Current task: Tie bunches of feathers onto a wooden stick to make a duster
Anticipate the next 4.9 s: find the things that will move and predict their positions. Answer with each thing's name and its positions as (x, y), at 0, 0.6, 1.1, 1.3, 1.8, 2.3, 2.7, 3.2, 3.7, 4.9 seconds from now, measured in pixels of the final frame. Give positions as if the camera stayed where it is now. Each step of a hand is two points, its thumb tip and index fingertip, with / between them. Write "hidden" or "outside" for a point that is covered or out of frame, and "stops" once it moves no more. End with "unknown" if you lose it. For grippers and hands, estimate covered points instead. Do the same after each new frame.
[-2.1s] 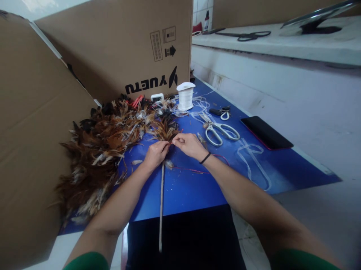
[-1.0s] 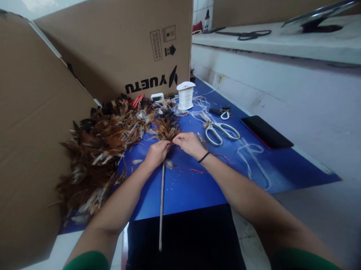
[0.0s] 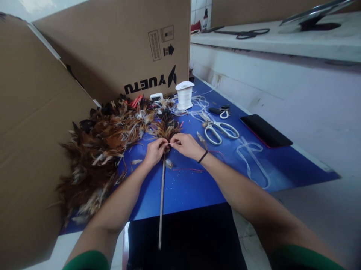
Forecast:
thin red string: (204, 167) (204, 167) (204, 167) (204, 167) (204, 167) (204, 167) (204, 167) (204, 167) (204, 167) (216, 156)

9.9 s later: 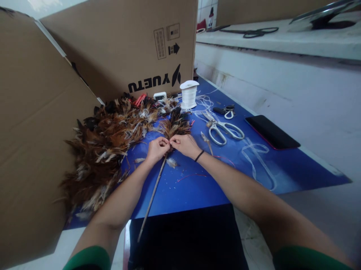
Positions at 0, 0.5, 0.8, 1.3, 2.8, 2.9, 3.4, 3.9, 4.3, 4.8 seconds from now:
wooden stick with tied feathers: (169, 149) (169, 149) (168, 148) (168, 149) (167, 149) (167, 149) (167, 148) (159, 137) (147, 130) (139, 129)
thin red string: (217, 157) (216, 158) (215, 157) (215, 158) (217, 157) (217, 157) (213, 154) (198, 143) (189, 137) (196, 134)
left hand: (170, 145)/(169, 144) (168, 144)/(168, 145) (170, 143)/(169, 145) (169, 144)/(169, 145) (165, 146)/(165, 146) (165, 146)/(164, 146) (167, 148)/(163, 150) (162, 139)/(159, 142) (147, 130)/(151, 133) (141, 129)/(143, 129)
right hand: (172, 142)/(170, 143) (171, 142)/(170, 144) (171, 141)/(170, 144) (171, 142)/(170, 144) (176, 144)/(174, 145) (176, 144)/(174, 146) (179, 148)/(175, 142) (182, 143)/(178, 137) (180, 139)/(180, 135) (184, 131)/(185, 131)

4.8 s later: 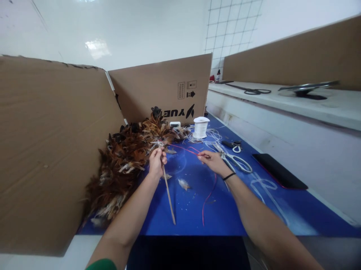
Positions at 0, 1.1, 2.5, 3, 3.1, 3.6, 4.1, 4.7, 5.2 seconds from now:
wooden stick with tied feathers: (160, 149) (164, 148) (171, 144) (172, 145) (173, 146) (177, 145) (182, 147) stops
large white-handled scissors: (228, 157) (228, 157) hidden (232, 163) (220, 168) (217, 160) (213, 159) stops
thin red string: (209, 161) (193, 177) (198, 187) (219, 176) (219, 175) (220, 178) (218, 177) (214, 179) (209, 179)
left hand: (163, 149)/(163, 149) (169, 152)/(167, 148) (175, 153)/(177, 148) (174, 154)/(176, 147) (174, 154)/(176, 147) (175, 157)/(179, 149) (178, 159)/(182, 153) stops
right hand: (198, 157)/(198, 157) (177, 179)/(174, 183) unknown

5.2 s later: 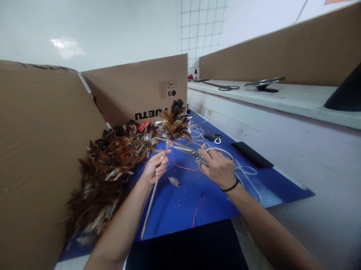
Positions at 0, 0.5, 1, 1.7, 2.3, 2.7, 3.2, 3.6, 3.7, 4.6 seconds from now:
large white-handled scissors: (198, 155) (196, 155) (194, 156) (196, 155) (194, 154) (193, 154) (193, 154) (194, 154) (193, 154) (213, 156)
right hand: (204, 160)/(199, 151) (200, 160)/(197, 150) (193, 160)/(193, 151) (198, 160)/(198, 151) (192, 159)/(195, 150) (192, 159)/(195, 150) (193, 159)/(195, 150) (193, 159)/(194, 151) (192, 159)/(195, 150) (211, 162)/(215, 152)

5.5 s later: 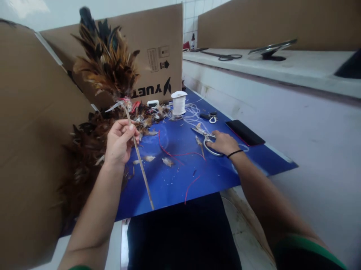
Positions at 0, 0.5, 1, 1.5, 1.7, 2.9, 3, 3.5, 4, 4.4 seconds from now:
wooden stick with tied feathers: (125, 106) (71, 128) (30, 146) (29, 152) (25, 154) (75, 124) (97, 119) (108, 121) (55, 133) (49, 139)
left hand: (137, 127)/(132, 125) (80, 151)/(82, 148) (37, 180)/(46, 172) (36, 186)/(44, 176) (33, 188)/(41, 179) (80, 149)/(90, 144) (103, 142)/(109, 138) (116, 135)/(116, 133) (70, 154)/(71, 149) (63, 162)/(66, 156)
right hand: (206, 142)/(212, 136) (199, 146)/(201, 141) (115, 187)/(108, 184) (121, 172)/(117, 168) (123, 159)/(117, 158) (147, 160)/(145, 161) (154, 160)/(153, 161) (166, 152)/(164, 153) (128, 151)/(125, 153) (132, 144)/(131, 144)

